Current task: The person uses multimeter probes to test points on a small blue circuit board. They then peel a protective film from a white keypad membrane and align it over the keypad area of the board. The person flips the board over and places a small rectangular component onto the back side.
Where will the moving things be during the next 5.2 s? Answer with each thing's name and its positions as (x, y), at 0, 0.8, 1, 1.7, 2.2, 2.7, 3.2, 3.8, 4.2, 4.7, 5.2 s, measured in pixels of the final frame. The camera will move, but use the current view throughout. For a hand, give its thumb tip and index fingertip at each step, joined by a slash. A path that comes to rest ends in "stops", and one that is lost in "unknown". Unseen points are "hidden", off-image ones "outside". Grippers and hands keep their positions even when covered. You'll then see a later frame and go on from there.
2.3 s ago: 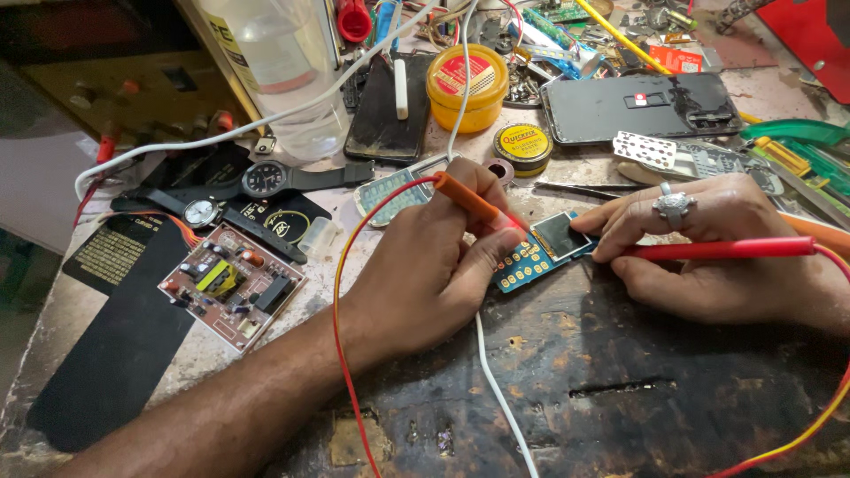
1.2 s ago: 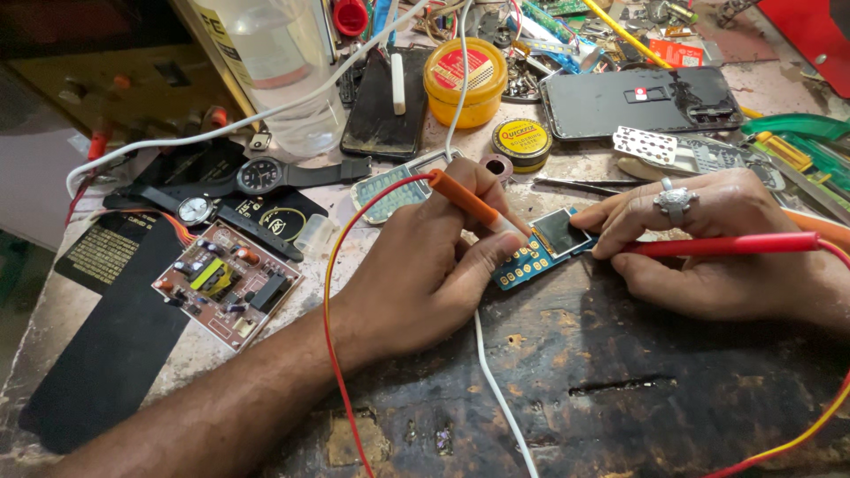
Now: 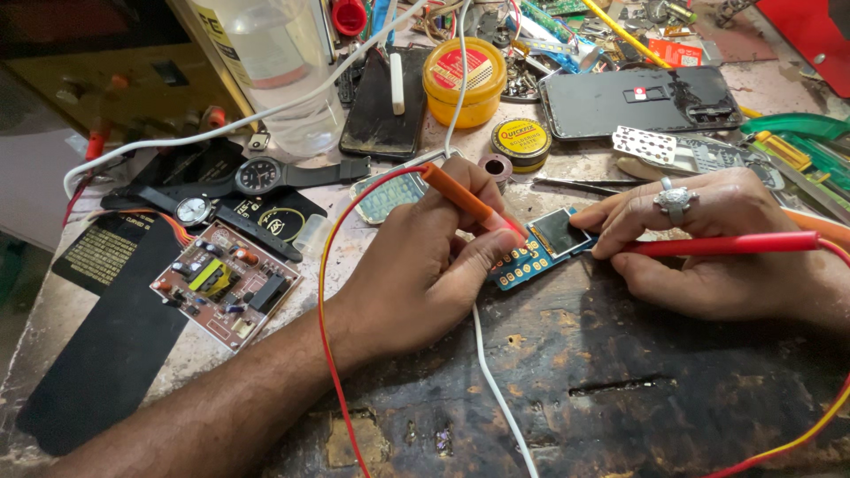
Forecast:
orange multimeter probe: (466, 200) (478, 196) (474, 196) (467, 176) (464, 152) (458, 134) (455, 142) (454, 136) (474, 152) (486, 150) (478, 152)
red multimeter probe: (713, 246) (714, 234) (711, 234) (700, 217) (680, 183) (657, 161) (651, 168) (634, 160) (690, 177) (703, 182) (700, 186)
blue phone circuit board: (538, 248) (542, 237) (539, 237) (536, 223) (528, 192) (519, 172) (514, 178) (511, 169) (541, 195) (551, 191) (550, 194)
left hand: (508, 239)/(494, 210) (521, 232)/(506, 213) (517, 233)/(505, 211) (511, 212)/(498, 191) (499, 185)/(489, 163) (493, 163)/(488, 142) (489, 172)/(482, 146) (487, 164)/(477, 153) (523, 182)/(510, 162) (524, 179)/(510, 158) (521, 183)/(504, 164)
right hand: (624, 256)/(617, 255) (625, 251)/(616, 246) (624, 248)/(614, 245) (618, 236)/(609, 232) (605, 204)/(597, 200) (588, 180)/(583, 180) (586, 189)/(578, 187) (574, 178)/(566, 175) (630, 202)/(616, 197) stops

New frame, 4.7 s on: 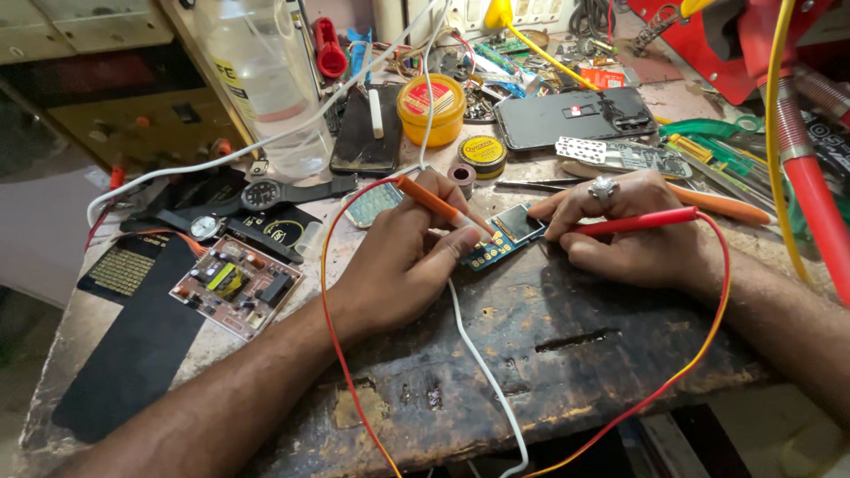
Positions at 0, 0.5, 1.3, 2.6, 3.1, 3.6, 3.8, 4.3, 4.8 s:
orange multimeter probe: (440, 207) (434, 209) (432, 216) (447, 231) (445, 232) (453, 229) (458, 229) (453, 216) (453, 217)
red multimeter probe: (628, 223) (626, 226) (640, 235) (671, 252) (668, 251) (677, 248) (678, 246) (681, 240) (682, 238)
blue phone circuit board: (501, 238) (500, 240) (509, 247) (529, 263) (525, 262) (534, 260) (537, 258) (539, 253) (539, 252)
left hand: (474, 230)/(462, 212) (472, 234)/(457, 217) (470, 243)/(455, 226) (490, 263)/(474, 246) (486, 264)/(477, 253) (497, 262)/(491, 256) (497, 262)/(491, 252) (491, 253)/(480, 241) (494, 251)/(480, 242)
right hand: (568, 242)/(560, 242) (567, 245)/(557, 243) (577, 252)/(568, 250) (598, 269)/(591, 268) (595, 267)/(589, 268) (603, 267)/(595, 265) (606, 265)/(598, 262) (610, 259)/(602, 255) (610, 257)/(603, 255)

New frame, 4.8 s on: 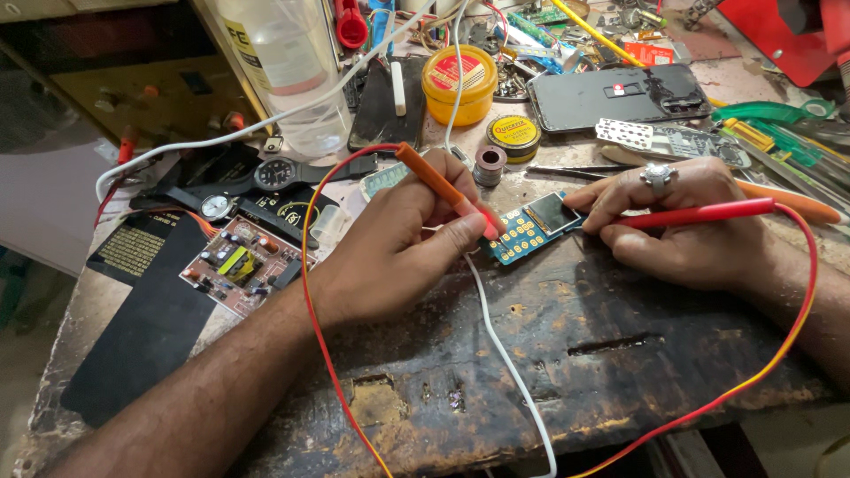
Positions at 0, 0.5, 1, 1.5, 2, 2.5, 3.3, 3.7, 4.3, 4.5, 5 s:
orange multimeter probe: (441, 187) (440, 186) (435, 180) (435, 181) (436, 180) (439, 178) (441, 178) (441, 175) (438, 180) (437, 184) (423, 181)
left hand: (483, 223)/(469, 214) (480, 223)/(466, 215) (472, 216)/(464, 207) (470, 220)/(466, 209) (475, 219)/(470, 209) (474, 215)/(469, 211) (477, 219)/(471, 209) (475, 212)/(470, 202) (477, 216)/(468, 210) (473, 223)/(465, 213) (463, 218)/(453, 208)

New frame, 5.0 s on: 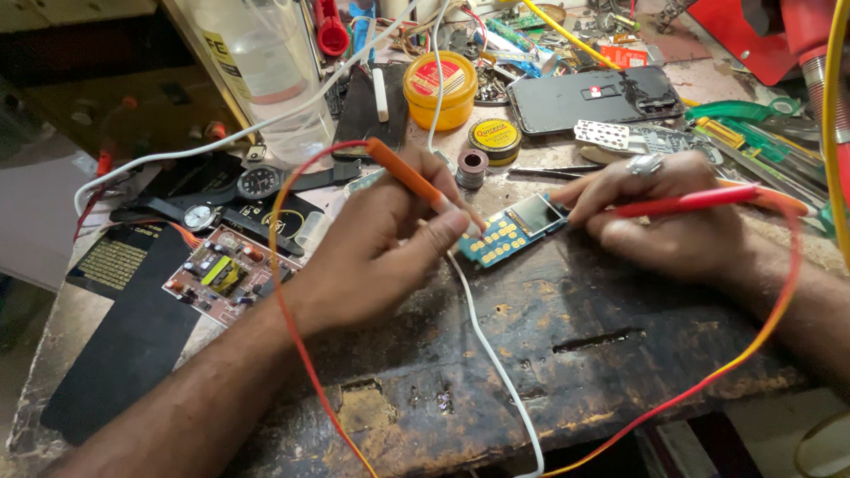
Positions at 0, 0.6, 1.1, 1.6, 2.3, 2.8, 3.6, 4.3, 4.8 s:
orange multimeter probe: (417, 183) (448, 251) (462, 282) (325, 135) (286, 204) stops
red multimeter probe: (677, 203) (685, 194) (498, 255) (333, 155) (327, 191) stops
blue phone circuit board: (514, 231) (514, 231) (514, 231) (514, 231) (514, 231) (501, 236) (467, 219) stops
white keypad membrane: (602, 134) (602, 134) (602, 134) (602, 134) (602, 134) (602, 134) (593, 143) (524, 235) (528, 284)
left hand: (456, 220)/(446, 211) (464, 200)/(476, 168) (463, 214)/(506, 170) (247, 76)/outside (499, 282)/(468, 188) (486, 285)/(461, 195) (466, 265)/(427, 195) (450, 244)/(454, 209) (522, 344)/(521, 289)
right hand: (603, 222)/(583, 217) (597, 177)/(628, 142) (474, 227)/(462, 173) (374, 129)/(365, 109) (623, 180)/(631, 164) (603, 223)/(561, 189) (600, 166)/(615, 123) (564, 228)/(546, 208) (591, 238)/(542, 199)

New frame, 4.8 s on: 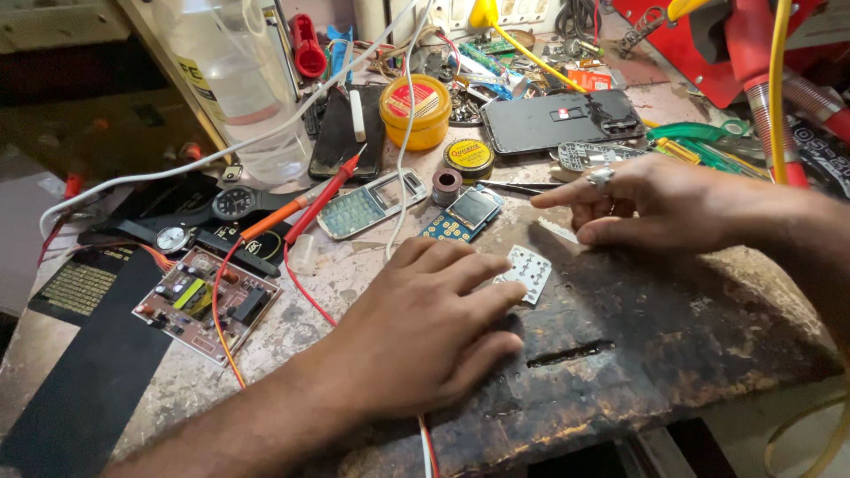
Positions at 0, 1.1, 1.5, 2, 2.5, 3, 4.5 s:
white keypad membrane: (525, 274) (504, 270) (501, 268) (499, 272) (494, 267) stops
small thin silvery blade: (558, 231) hidden hidden hidden hidden (508, 260) hidden
left hand: (513, 345)/(511, 292) (520, 339)/(500, 283) (517, 343)/(499, 290) (510, 341)/(506, 287) (518, 356)/(506, 284) (519, 360)/(500, 268) (522, 379)/(503, 283)
right hand: (575, 244)/(527, 206) (592, 258)/(545, 224) (748, 458)/(706, 371) (679, 287)/(654, 277) (561, 240)/(538, 218) (549, 282)/(538, 265) (533, 260)/(526, 251)

